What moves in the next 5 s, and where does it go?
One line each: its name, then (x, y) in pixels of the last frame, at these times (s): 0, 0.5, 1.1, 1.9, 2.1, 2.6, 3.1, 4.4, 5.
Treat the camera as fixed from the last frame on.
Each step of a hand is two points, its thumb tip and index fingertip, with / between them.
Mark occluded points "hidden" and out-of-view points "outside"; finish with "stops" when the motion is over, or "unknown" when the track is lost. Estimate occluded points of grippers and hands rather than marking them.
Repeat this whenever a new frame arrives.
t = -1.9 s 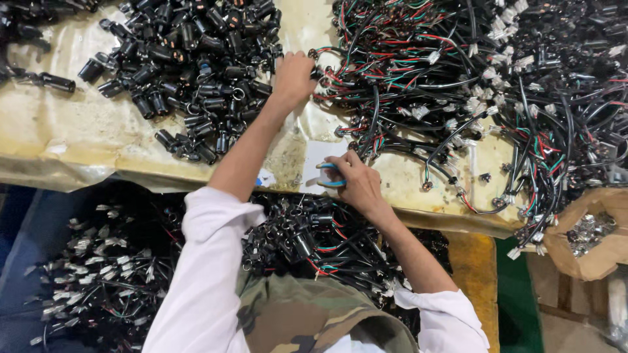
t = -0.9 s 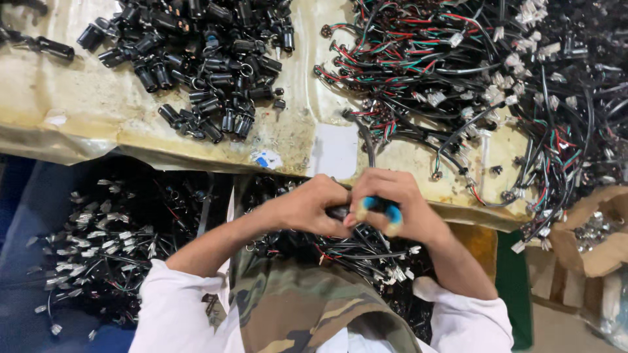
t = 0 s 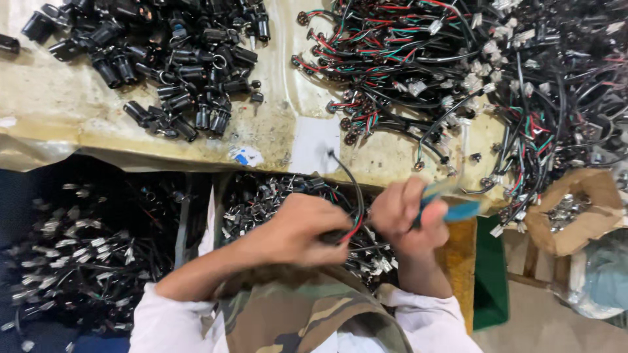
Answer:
blue-handled pliers: (444, 201) (355, 114) (396, 139) (370, 146) (395, 114) (391, 138) (391, 134) (331, 110) (461, 70)
bunch of black wire harnesses: hidden (406, 117) (403, 119) (403, 140) (418, 124) (417, 129) (402, 149) (397, 125) hidden
bundle of black cables with white plugs: hidden (397, 61) (395, 63) (420, 46) (411, 61) (409, 61) (398, 73) (386, 66) hidden
left hand: (338, 261)/(338, 245) (303, 271)/(331, 237) (403, 98)/(429, 77) (446, 72)/(456, 59) (419, 91)/(449, 50) (420, 56)/(430, 39) (391, 98)/(396, 78) (252, 106)/(213, 73) (271, 78)/(256, 67)
right hand: (439, 215)/(413, 214) (355, 112)/(359, 101) (400, 149)/(407, 128) (376, 154)/(386, 138) (392, 130)/(404, 113) (388, 134)/(399, 120) (381, 130)/(396, 122) (345, 119)/(342, 100) (392, 102)/(398, 94)

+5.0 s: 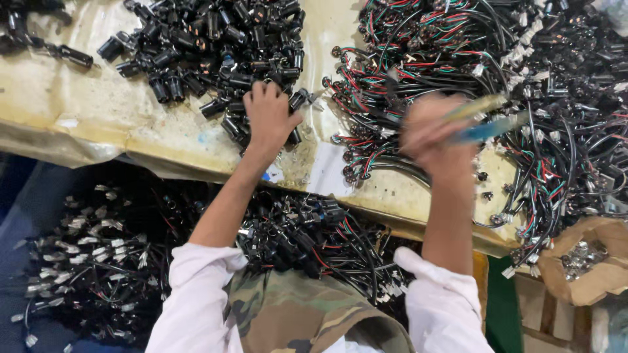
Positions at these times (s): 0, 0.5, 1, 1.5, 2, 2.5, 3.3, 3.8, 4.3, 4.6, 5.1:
blue-handled pliers: (478, 120) (323, 176) (403, 221) (444, 252) (453, 179) (332, 166) (444, 164) (372, 218) (442, 249) (399, 143) (342, 140)
black ignition switch barrel: (295, 100) (300, 158) (323, 212) (336, 253) (319, 278) hidden hidden hidden hidden hidden hidden
black cable with colored wires: (395, 103) (368, 114) (368, 150) (358, 211) (361, 249) hidden hidden hidden hidden hidden hidden
black ignition switch barrel: hidden hidden hidden hidden hidden hidden (322, 195) (335, 225) (361, 246) (323, 277) hidden
black cable with colored wires: hidden hidden hidden hidden hidden hidden (377, 161) (361, 175) (367, 189) (394, 272) hidden
left hand: (299, 111)/(287, 101) (314, 168)/(304, 147) (335, 233)/(338, 216) (351, 260)/(344, 247) (328, 294)/(333, 280) (295, 156)/(316, 138) (332, 211)/(337, 198) (348, 242)/(350, 224) (364, 259)/(362, 239) (337, 287)/(359, 277) (315, 285)/(342, 261)
right hand: (414, 142)/(420, 136) (334, 186)/(332, 168) (354, 215)/(366, 201) (439, 271)/(401, 251) (432, 185)/(409, 199) (327, 175)/(333, 165) (378, 167)/(386, 166) (348, 227)/(363, 219) (445, 253)/(412, 251) (393, 141)/(408, 142) (347, 150)/(360, 136)

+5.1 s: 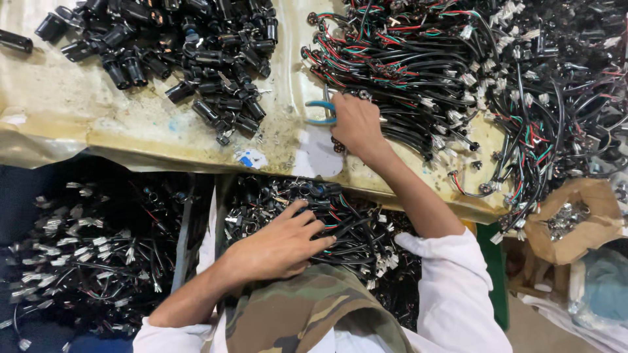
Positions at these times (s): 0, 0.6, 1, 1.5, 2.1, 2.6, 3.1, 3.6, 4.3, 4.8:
blue-handled pliers: (323, 113) (479, 92) (361, 153) (409, 130) (410, 138) (438, 131) (314, 101) (308, 146) (330, 162) (375, 183)
small bunch of wire harnesses: (397, 103) (414, 71) (389, 91) hidden hidden hidden hidden hidden hidden hidden
small bunch of wire harnesses: hidden hidden hidden (411, 76) (395, 65) (387, 80) (387, 80) hidden hidden hidden
black ignition switch barrel: hidden hidden hidden hidden hidden hidden hidden (217, 79) (284, 173) (305, 178)
left hand: (304, 267)/(330, 241) (304, 267)/(329, 240) (303, 271)/(330, 245) (340, 103)/(374, 65) (357, 36)/(375, 15) (250, 106)/(235, 61) (240, 114)/(225, 88) (241, 108)/(234, 94) (302, 182)/(301, 171) (304, 171)/(320, 165)
right hand: (328, 123)/(341, 108) (462, 92)/(467, 89) (360, 161)/(350, 146) (401, 138)/(402, 125) (400, 143)/(399, 127) (422, 122)/(445, 120) (324, 106)/(324, 91) (315, 156)/(312, 139) (324, 169)/(329, 155) (344, 184)/(359, 176)

